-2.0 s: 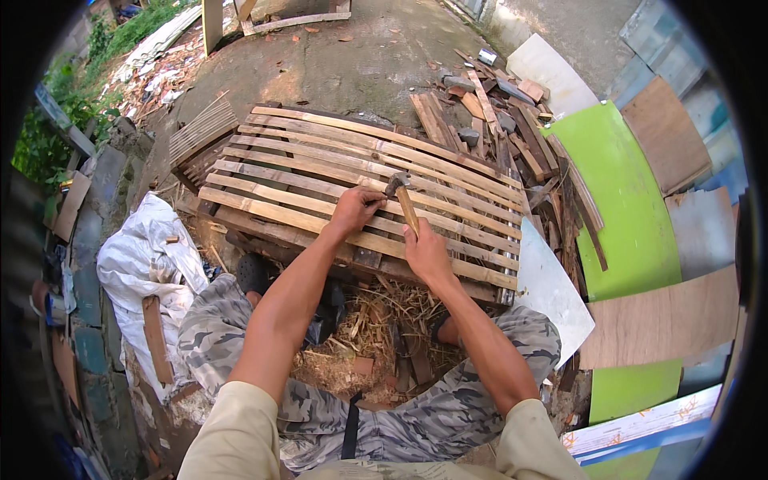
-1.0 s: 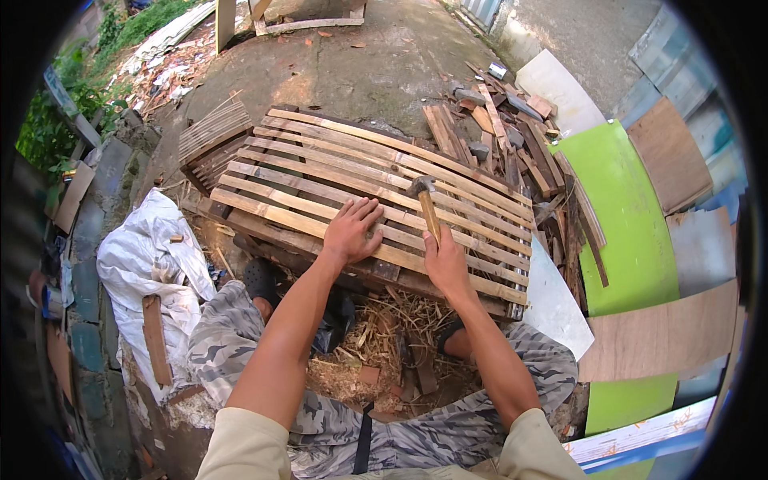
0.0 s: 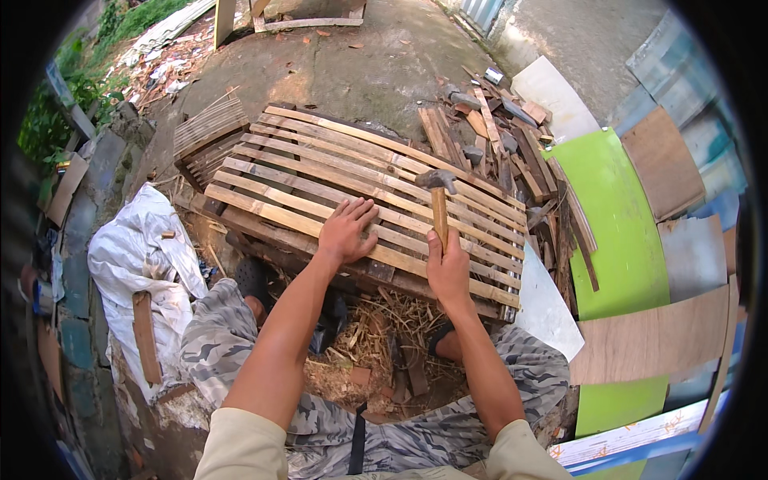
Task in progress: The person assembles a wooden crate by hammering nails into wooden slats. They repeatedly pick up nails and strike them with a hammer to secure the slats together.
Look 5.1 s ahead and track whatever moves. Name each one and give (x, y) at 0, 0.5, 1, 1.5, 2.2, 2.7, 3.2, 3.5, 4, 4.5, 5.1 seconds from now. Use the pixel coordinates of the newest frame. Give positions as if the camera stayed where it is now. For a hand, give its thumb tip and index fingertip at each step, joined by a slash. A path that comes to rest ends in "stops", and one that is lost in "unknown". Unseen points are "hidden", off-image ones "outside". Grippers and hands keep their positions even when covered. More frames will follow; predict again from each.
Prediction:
claw hammer with wooden handle: (439, 206) (452, 194) (461, 191) (463, 194) (420, 210) (425, 242) (427, 242) (411, 245) (440, 246) (420, 240) (422, 242)
left hand: (375, 233)/(376, 207) (374, 233)/(375, 207) (375, 234)/(375, 208) (377, 234)/(377, 207) (376, 231)/(377, 205) (379, 233)/(376, 207) (371, 257)/(362, 229) (361, 223)/(344, 191) (370, 220)/(353, 182) (349, 243)/(341, 216) (319, 335)/(319, 326)
right hand: (432, 234)/(437, 238) (436, 223)/(441, 233) (440, 217)/(442, 228) (439, 216)/(442, 229) (417, 235)/(426, 246) (424, 263)/(435, 271) (430, 266)/(443, 273) (419, 270)/(432, 278) (444, 272)/(457, 274) (423, 260)/(447, 241) (425, 263)/(444, 245)

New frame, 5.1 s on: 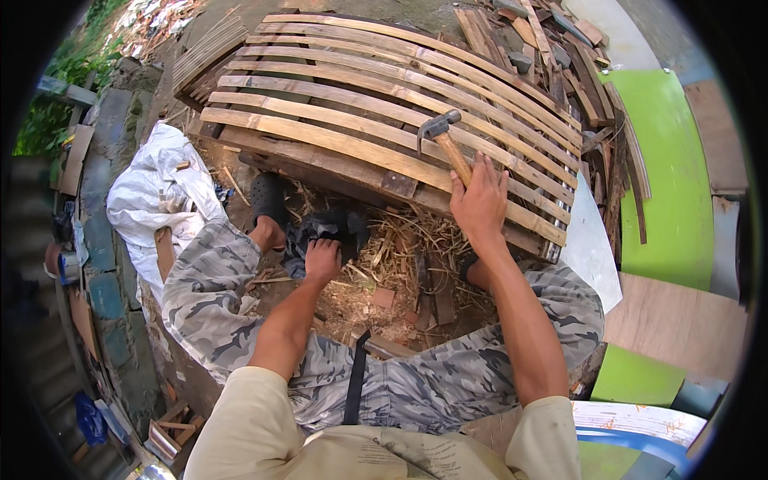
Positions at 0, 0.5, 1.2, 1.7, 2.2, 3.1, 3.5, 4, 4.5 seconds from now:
claw hammer with wooden handle: (451, 150) (449, 151) (450, 153) (448, 151) (443, 149) (506, 142) (499, 140) (501, 141) (479, 104)
left hand: (340, 252)/(340, 242) (344, 242)/(344, 241) (340, 235)/(340, 230) (339, 226)/(342, 222) (355, 242)/(359, 235) (427, 94)/(422, 93) (427, 99)/(423, 94) (430, 99)/(428, 92) (432, 99)/(429, 95)
right hand: (456, 175)/(479, 155) (455, 178)/(476, 162) (454, 178)/(474, 167) (455, 176)/(477, 159) (453, 176)/(476, 157) (493, 159)/(503, 166) (488, 160)/(500, 165) (490, 160)/(503, 164) (478, 132)/(481, 143)

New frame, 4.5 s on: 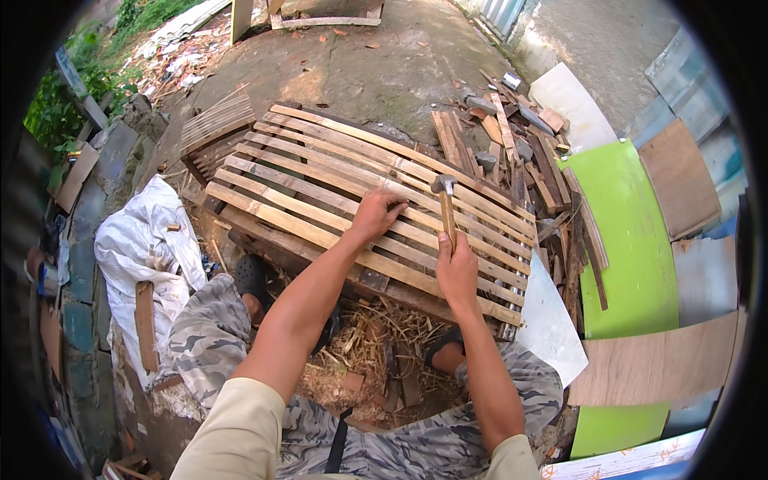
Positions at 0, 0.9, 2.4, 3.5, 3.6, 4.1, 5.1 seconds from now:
claw hammer with wooden handle: (446, 210) (432, 207) (452, 182) (430, 201) (441, 183) (455, 198) (403, 265)
left hand: (407, 205)/(405, 201) (409, 206)/(408, 201) (381, 213)/(383, 194) (380, 217)/(382, 197) (378, 217)/(380, 197) (384, 216)/(386, 196) (341, 301)/(343, 276)
right hand: (444, 235)/(447, 244) (429, 226)/(438, 235) (432, 213)/(439, 223) (422, 224)/(430, 236) (428, 213)/(433, 228) (429, 222)/(434, 235) (408, 288)/(421, 279)

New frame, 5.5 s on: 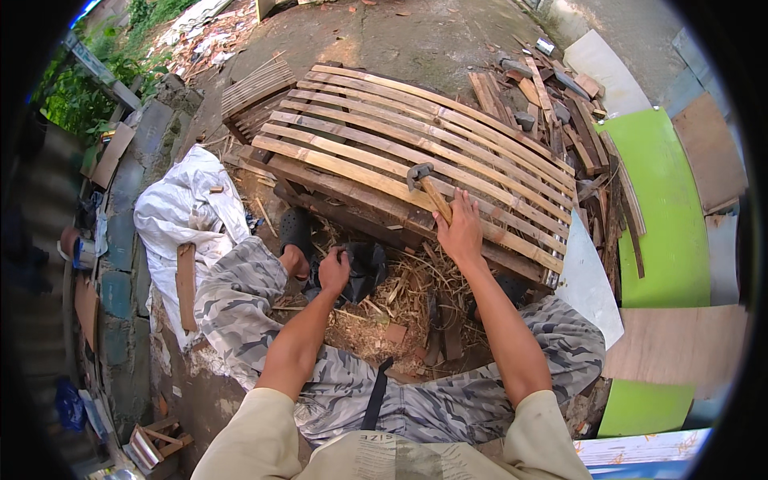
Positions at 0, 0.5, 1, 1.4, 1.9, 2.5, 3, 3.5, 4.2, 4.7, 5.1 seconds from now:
claw hammer with wooden handle: (433, 194) (436, 199) (435, 200) (437, 200) (435, 198) (429, 195) (470, 186) (477, 188) (497, 181) (479, 143) (479, 135)
small metal nail: hidden hidden hidden hidden hidden (365, 238) (422, 146) (451, 138) (454, 138) stops
left hand: (346, 252)/(344, 250) (373, 283)/(374, 277) (361, 280)/(360, 278) (360, 278)/(359, 277) (363, 257)/(365, 257) (358, 234)/(366, 236) (424, 147)/(421, 146) (454, 141)/(450, 138) (455, 141)/(452, 139) stops
right hand: (437, 213)/(451, 202) (440, 217)/(453, 205) (440, 220)/(452, 211) (442, 221)/(453, 213) (441, 217)/(453, 210) (436, 214)/(450, 205) (466, 208)/(484, 199) (471, 208)/(488, 200) (485, 198)/(489, 209) (475, 160)/(485, 171) (473, 154)/(483, 165)

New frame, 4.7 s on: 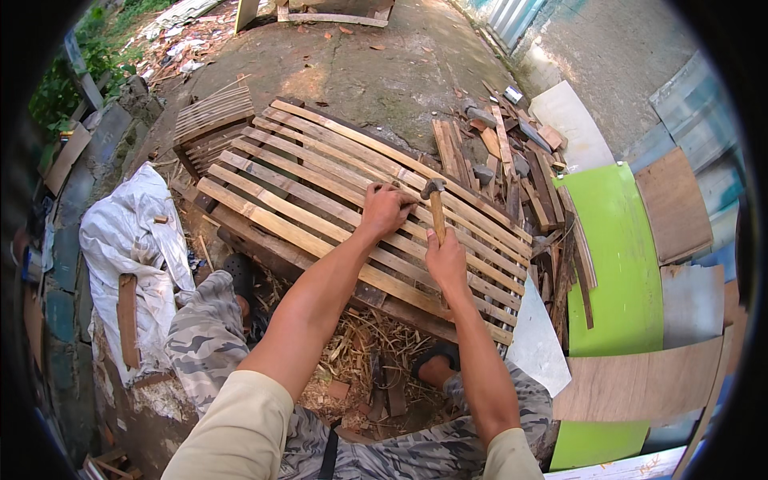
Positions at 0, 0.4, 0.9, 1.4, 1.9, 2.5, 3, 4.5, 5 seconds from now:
claw hammer with wooden handle: (437, 210) (438, 203) (433, 212) (440, 200) (441, 195) (434, 221) (438, 202) (420, 245) (426, 203)
left hand: (413, 207)/(413, 203) (412, 207)/(411, 202) (412, 206)/(412, 201) (400, 208)/(403, 194) (383, 213)/(384, 192) unknown
right hand: (431, 229)/(440, 239) (430, 224)/(438, 234) (428, 229)/(437, 237) (431, 219)/(439, 228) (429, 217)/(436, 229) (434, 232)/(440, 241) (431, 219)/(435, 237) (412, 263)/(421, 278) (419, 217)/(422, 238)

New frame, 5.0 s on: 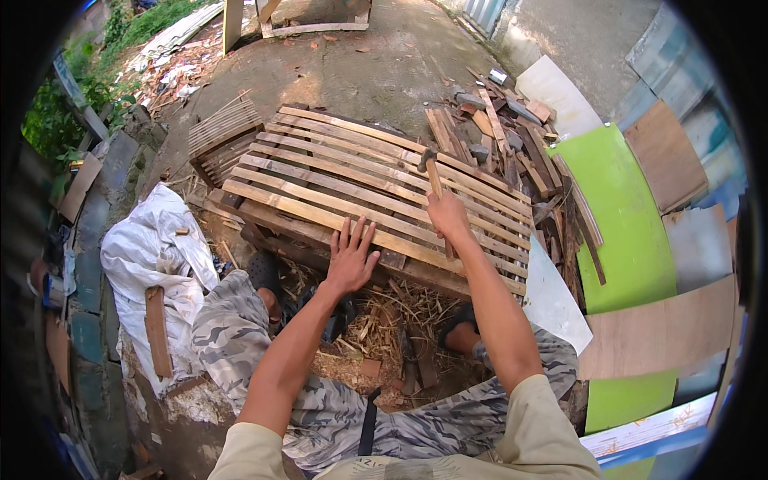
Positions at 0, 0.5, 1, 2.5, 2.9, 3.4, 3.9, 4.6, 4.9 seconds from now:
claw hammer with wooden handle: (433, 178) (423, 199) (385, 211) (377, 208) (408, 222) (435, 235) (422, 237) (440, 232) (436, 234)
small metal nail: hidden hidden hidden hidden (363, 261) (422, 263) (420, 266) (412, 196) (416, 166)
left hand: (376, 254)/(372, 225) (368, 268)/(361, 241) (323, 288)/(322, 286) (311, 292)/(316, 298) (363, 258)/(368, 270) (420, 261)/(425, 271) (421, 273)/(418, 265) (413, 199)/(409, 197) (416, 168)/(411, 165)
right hand: (429, 190)/(434, 209) (420, 218)/(432, 229) (389, 230)/(407, 223) (381, 227)/(398, 222) (406, 242)/(426, 244) (430, 263)/(433, 276) (421, 263)/(432, 266) (445, 252)/(458, 240) (445, 260)/(453, 248)

